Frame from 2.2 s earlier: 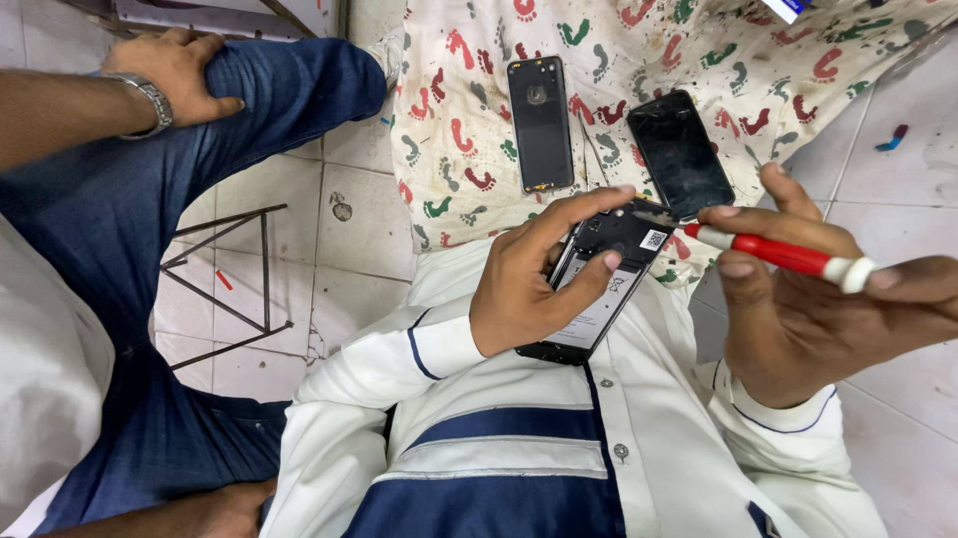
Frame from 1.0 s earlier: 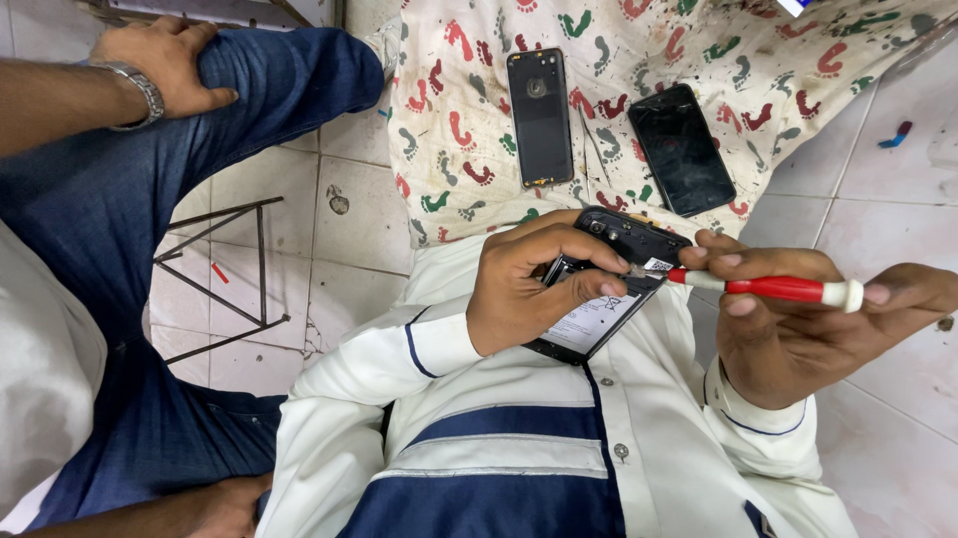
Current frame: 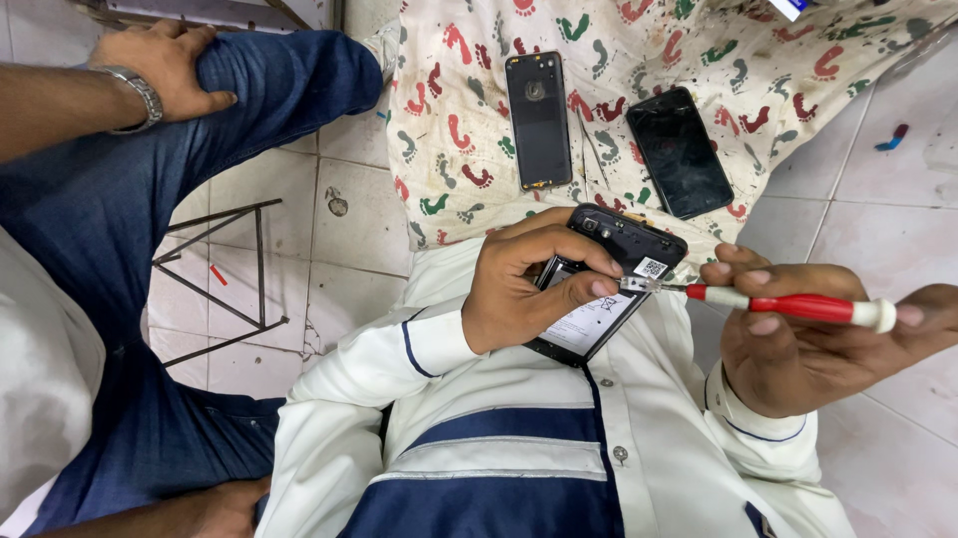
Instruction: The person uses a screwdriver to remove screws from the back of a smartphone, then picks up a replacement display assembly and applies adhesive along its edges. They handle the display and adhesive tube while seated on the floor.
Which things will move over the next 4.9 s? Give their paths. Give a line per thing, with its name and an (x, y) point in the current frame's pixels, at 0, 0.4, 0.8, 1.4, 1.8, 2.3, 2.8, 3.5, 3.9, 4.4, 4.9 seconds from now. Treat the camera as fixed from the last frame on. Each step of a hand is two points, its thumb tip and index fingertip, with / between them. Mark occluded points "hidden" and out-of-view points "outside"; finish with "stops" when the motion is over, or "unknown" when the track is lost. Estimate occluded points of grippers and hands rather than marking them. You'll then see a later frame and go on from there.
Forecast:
red and white screwdriver: (771, 303) (770, 309) (774, 305) (759, 302) (742, 278) (730, 277) (715, 285) (752, 286) (759, 296) (770, 296) (771, 285)
left hand: (611, 288)/(607, 269) (612, 286)/(607, 270) (628, 289)/(629, 262) (621, 285)/(618, 196) (611, 265)/(608, 189) (602, 264)/(601, 184) (602, 266)/(602, 185) (622, 283)/(626, 260) (610, 275)/(608, 256) (615, 289)/(616, 271) (615, 283)/(615, 267)
right hand: (760, 295)/(890, 283) (760, 304)/(900, 304) (764, 300)/(931, 300) (719, 283)/(755, 275) (691, 275)/(743, 257) (685, 280)/(779, 259) (682, 273)/(799, 303) (735, 281)/(841, 286) (751, 288)/(890, 290) (760, 291)/(898, 273) (767, 287)/(877, 274)

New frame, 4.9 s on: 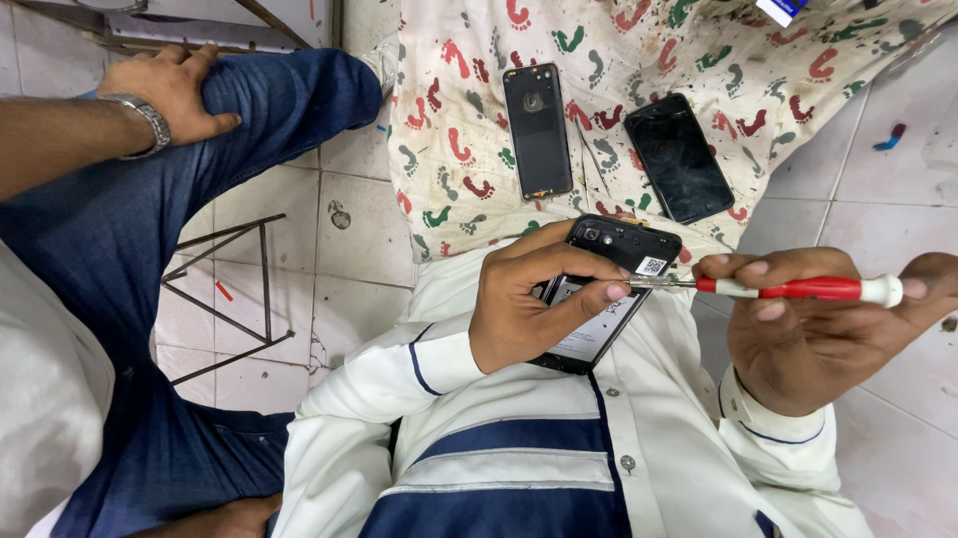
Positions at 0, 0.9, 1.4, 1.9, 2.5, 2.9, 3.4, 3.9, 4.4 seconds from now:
red and white screwdriver: (775, 287) (793, 292) (759, 295) (757, 294) (735, 280) (789, 273) (745, 301) (773, 318) (765, 322)
left hand: (620, 290)/(619, 274) (631, 299)/(634, 228) (617, 278)/(630, 226) (614, 274)/(627, 228) (605, 268)/(597, 190) (625, 281)/(632, 232) (616, 279)/(622, 264) (620, 285)/(614, 266) (626, 287)/(629, 259)
right hand: (771, 289)/(882, 273) (771, 285)/(865, 288) (731, 289)/(773, 279) (724, 280)/(808, 277) (696, 276)/(768, 249) (766, 280)/(847, 252) (734, 310)/(765, 286) (757, 310)/(861, 303) (734, 308)/(800, 299)

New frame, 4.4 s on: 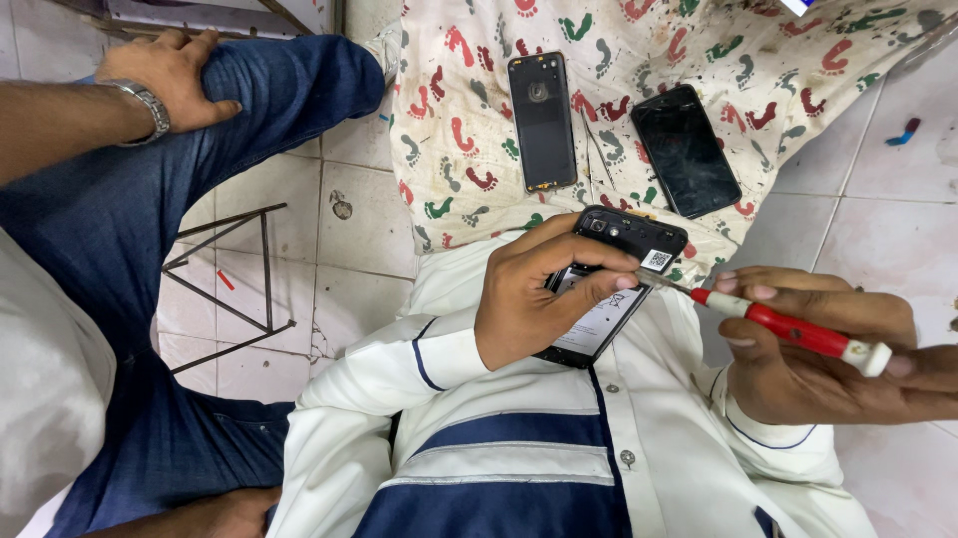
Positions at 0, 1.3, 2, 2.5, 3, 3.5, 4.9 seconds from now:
smartphone with black and gold screen film: (608, 287) (594, 280) (597, 282) (592, 282) (589, 282) (541, 275) (489, 231)
red and white screwdriver: (769, 318) (774, 258) (770, 276) (762, 264) (744, 251) (670, 133) hidden
phone back cover, white outside and black inside: (542, 121) (542, 121) (542, 121) (542, 121) (542, 121) (542, 121) (602, 144)
left hand: (630, 281)/(633, 253) (612, 261)/(596, 168) (614, 268)/(594, 178) (609, 262)/(583, 173) (604, 263)/(580, 180) (527, 222)/(550, 206) (466, 200)/(503, 153)
right hand: (739, 304)/(806, 296) (747, 250)/(836, 237) (716, 260)/(854, 285) (716, 246)/(853, 277) (720, 242)/(818, 270) (658, 151)/(681, 110) (622, 175)/(628, 169)

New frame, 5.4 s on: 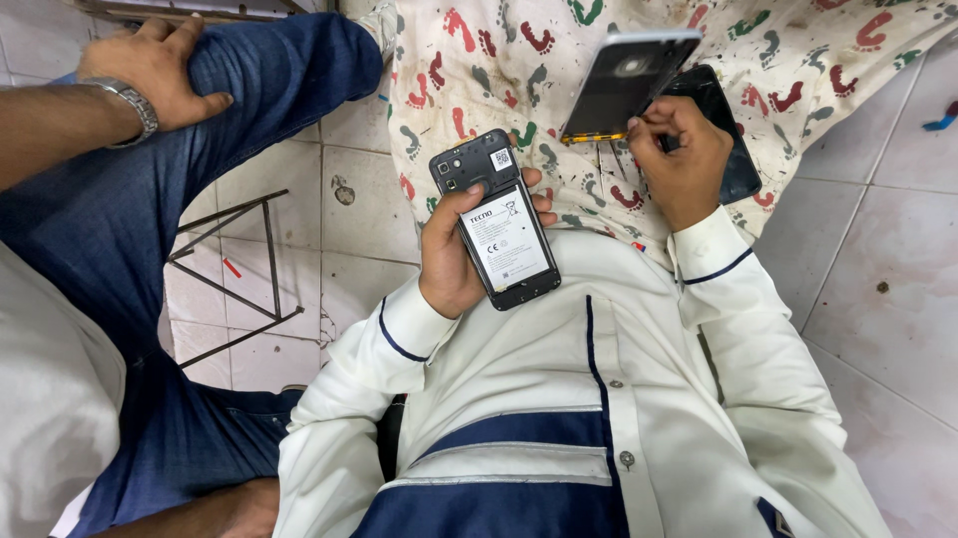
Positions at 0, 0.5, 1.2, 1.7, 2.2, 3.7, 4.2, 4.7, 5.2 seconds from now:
smartphone with black and gold screen film: (495, 221) (496, 220) (514, 217) (521, 208) (550, 183) (555, 174) (549, 176) (604, 238) (616, 289)
phone back cover, white outside and black inside: (629, 87) (661, 131) (685, 127) (695, 134) (683, 129) (559, 175) (550, 179) (605, 250) (618, 302)
left hand: (475, 189)/(510, 139) (475, 189)/(510, 136) (455, 176)/(543, 156) (459, 163)/(549, 143) (466, 141)/(562, 101) (518, 156)/(575, 84) (476, 165)/(585, 100) (562, 284)/(634, 214) (594, 334)/(637, 264)
right hand: (628, 104)/(640, 95) (639, 115)/(646, 112) (761, 139)/(664, 130) (786, 172)/(659, 154) (698, 200)/(678, 119) (609, 231)/(655, 164) (626, 241)/(607, 231) (686, 268)/(697, 192) (648, 301)/(660, 271)

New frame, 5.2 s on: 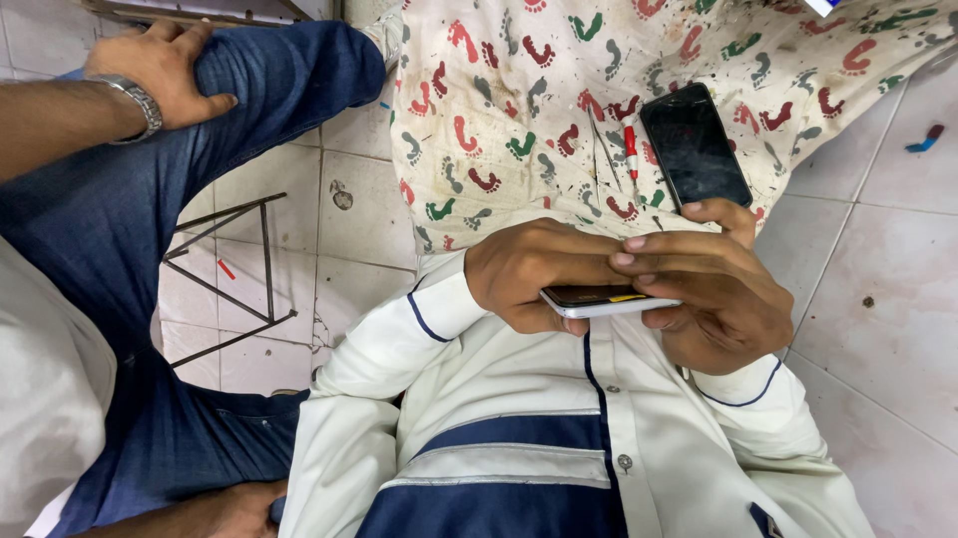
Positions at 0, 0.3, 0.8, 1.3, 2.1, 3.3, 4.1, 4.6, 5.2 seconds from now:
smartphone with black and gold screen film: (611, 297) (637, 262) (631, 259) (678, 256) (679, 234) (674, 267) (632, 247) stops
phone back cover, white outside and black inside: (614, 308) (644, 297) (640, 304) (674, 271) (686, 264) (651, 301) (631, 253) stops
left hand: (589, 341)/(632, 273) (612, 313)/(631, 269) (609, 310)/(629, 279) (623, 261)/(636, 223) (601, 258)/(604, 220) (642, 173)/(666, 193) (594, 259)/(625, 239) (594, 261)/(620, 243) (564, 256)/(583, 234)
right hand: (642, 309)/(655, 281) (670, 312)/(690, 282) (647, 305)/(676, 288) (698, 269)/(743, 255) (752, 293)/(775, 250) (697, 341)/(745, 321) (647, 260)/(670, 244) (667, 266)/(702, 243) (678, 268)/(726, 232)

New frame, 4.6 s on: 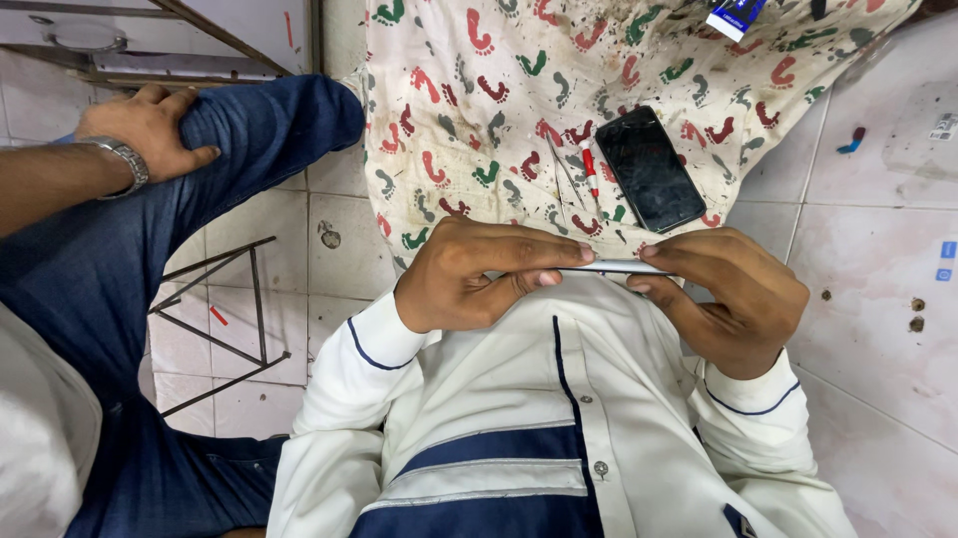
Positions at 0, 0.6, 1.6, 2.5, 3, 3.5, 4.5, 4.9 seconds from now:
smartphone with black and gold screen film: (602, 265) (600, 263) (489, 197) (487, 183) (499, 195) (539, 209) (540, 236) (575, 204)
phone back cover, white outside and black inside: (602, 267) (600, 266) (495, 177) (502, 170) (518, 184) (538, 173) (542, 209) hidden
left hand: (559, 277)/(580, 258) (530, 275)/(545, 253) (479, 200)/(493, 170) (500, 203)/(507, 194) (512, 213)/(520, 199) (549, 233)/(551, 207) (533, 224)/(524, 182) (547, 149)/(570, 119)
right hand: (632, 277)/(660, 253) (643, 278)/(681, 240) (530, 245)/(535, 223) (544, 235)/(551, 200) (541, 254)/(562, 213) (562, 238)/(589, 191) (559, 282)/(570, 222) (587, 271)/(634, 186)

